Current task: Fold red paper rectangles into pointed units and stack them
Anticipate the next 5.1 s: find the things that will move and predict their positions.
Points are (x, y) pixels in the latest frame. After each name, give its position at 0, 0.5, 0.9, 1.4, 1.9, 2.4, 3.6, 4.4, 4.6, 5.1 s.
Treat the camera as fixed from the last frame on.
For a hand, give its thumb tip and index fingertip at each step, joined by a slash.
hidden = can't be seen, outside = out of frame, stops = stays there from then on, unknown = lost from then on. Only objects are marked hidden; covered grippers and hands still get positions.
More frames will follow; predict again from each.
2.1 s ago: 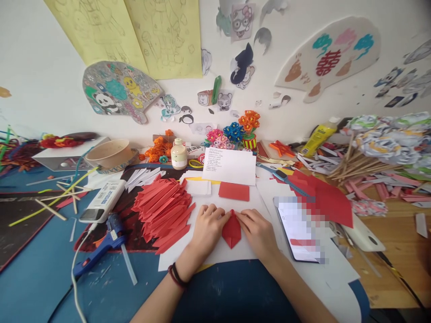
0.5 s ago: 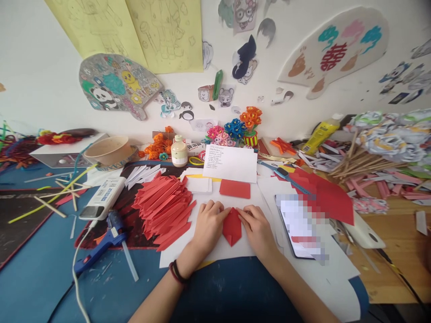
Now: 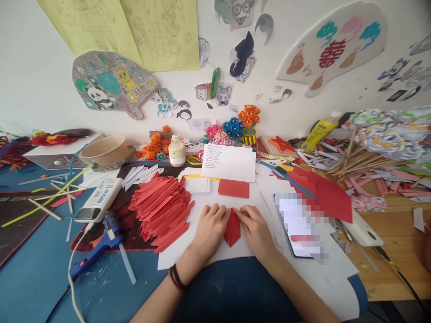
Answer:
right hand: (241, 216)/(230, 212) (241, 216)/(231, 210) (240, 217)/(230, 211) (241, 217)/(228, 211) (239, 215)/(229, 213) (238, 217)/(229, 212) (237, 220)/(228, 217) (248, 223)/(235, 214) (251, 223)/(236, 215) (253, 224)/(233, 215)

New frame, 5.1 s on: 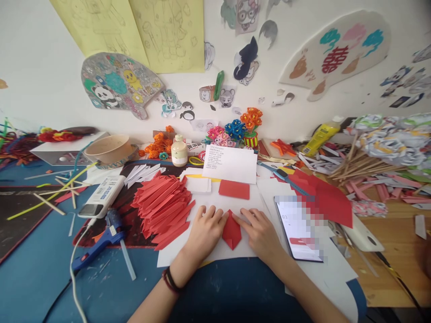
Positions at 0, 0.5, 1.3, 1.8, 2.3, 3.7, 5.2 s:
right hand: (253, 225)/(233, 215) (253, 224)/(233, 215) (240, 220)/(233, 213) (241, 220)/(232, 212) (241, 220)/(231, 211) (240, 221)/(229, 211) (253, 231)/(241, 221)

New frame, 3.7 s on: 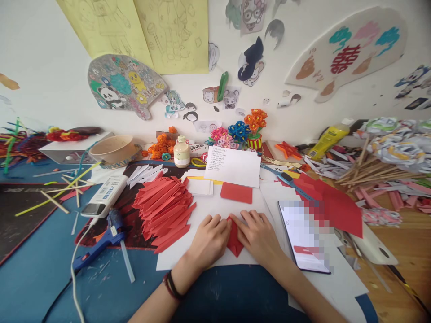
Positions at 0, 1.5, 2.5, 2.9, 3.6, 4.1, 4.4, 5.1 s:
left hand: (228, 231)/(232, 224) (229, 231)/(233, 225) (222, 232)/(219, 232) (226, 228)/(223, 227) (225, 224)/(228, 224) (226, 222)/(230, 221) (225, 220)/(229, 226) (228, 233)/(232, 228)
right hand: (241, 226)/(231, 215) (254, 237)/(242, 226) (241, 229)/(243, 227) (243, 227)/(242, 224) (244, 226)/(245, 224) (245, 227)/(244, 222) (245, 225)/(243, 222) (252, 226)/(242, 228)

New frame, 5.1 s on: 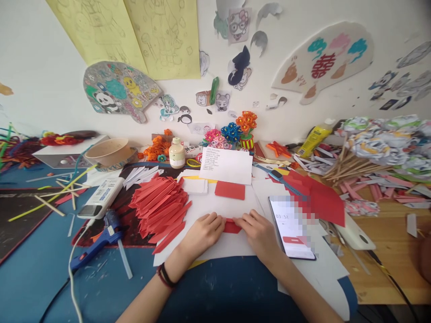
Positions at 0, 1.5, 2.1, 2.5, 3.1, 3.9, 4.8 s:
folded red paper piece: (231, 226) (231, 225) (229, 226) (226, 223) (223, 222) (226, 226) (229, 229)
left hand: (221, 227)/(226, 223) (217, 233)/(227, 221) (221, 220)/(220, 219) (219, 217)/(220, 217) (217, 206)/(207, 222) (225, 216)/(225, 225) (227, 218)/(224, 231)
right hand: (243, 219)/(235, 222) (250, 231)/(232, 218) (237, 220)/(236, 220) (231, 219)/(231, 217) (231, 217)/(231, 225) (230, 217)/(228, 221) (234, 214)/(238, 229)

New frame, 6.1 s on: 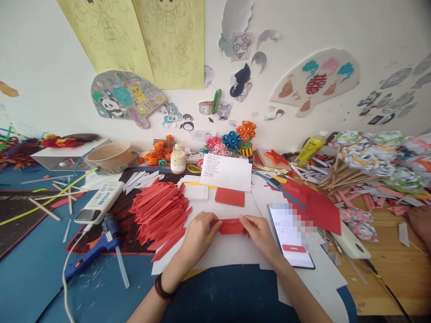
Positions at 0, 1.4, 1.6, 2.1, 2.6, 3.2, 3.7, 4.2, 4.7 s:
left hand: (219, 221)/(218, 225) (216, 231)/(218, 231) (216, 229)/(218, 232) (219, 223)/(217, 226) stops
right hand: (240, 215)/(244, 233) (240, 233)/(233, 232) (238, 233)/(231, 232) (237, 225)/(236, 227) (239, 227)/(235, 230) (239, 223)/(233, 218) (238, 223)/(235, 219) (240, 225)/(235, 220) (240, 227)/(233, 216)

